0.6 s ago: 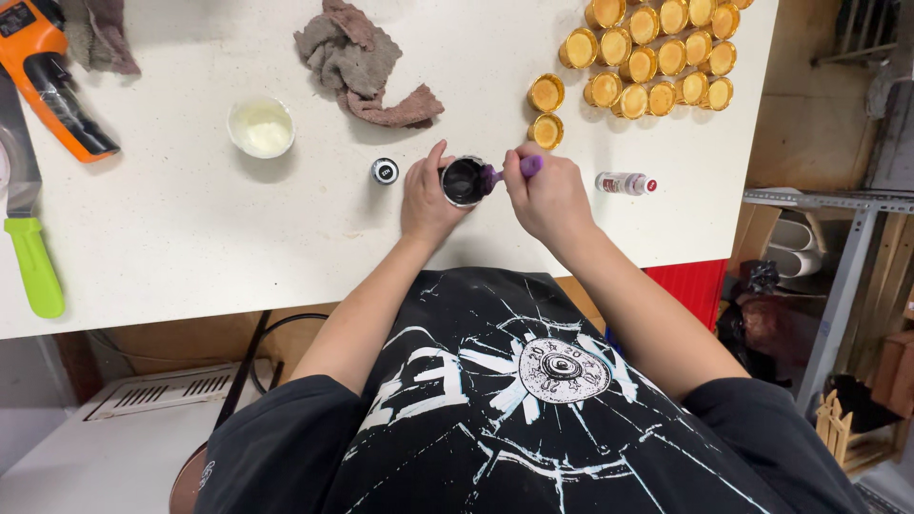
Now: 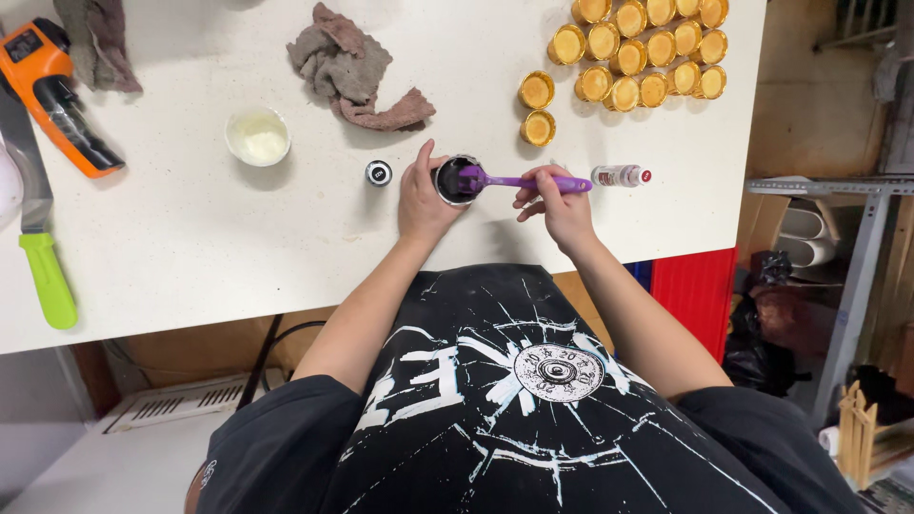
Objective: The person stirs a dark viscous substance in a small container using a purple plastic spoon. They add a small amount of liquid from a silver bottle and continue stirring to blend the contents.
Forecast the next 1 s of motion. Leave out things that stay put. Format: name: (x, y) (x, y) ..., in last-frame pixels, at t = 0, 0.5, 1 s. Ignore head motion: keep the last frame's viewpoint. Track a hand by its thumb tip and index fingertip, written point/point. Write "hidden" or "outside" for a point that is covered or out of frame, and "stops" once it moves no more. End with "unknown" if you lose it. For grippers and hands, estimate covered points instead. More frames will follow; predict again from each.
left hand: (476, 191)/(430, 137) (482, 207)/(423, 133) (438, 225)/(409, 186)
right hand: (540, 171)/(526, 178) (533, 177)/(528, 162) (546, 224)/(548, 209)

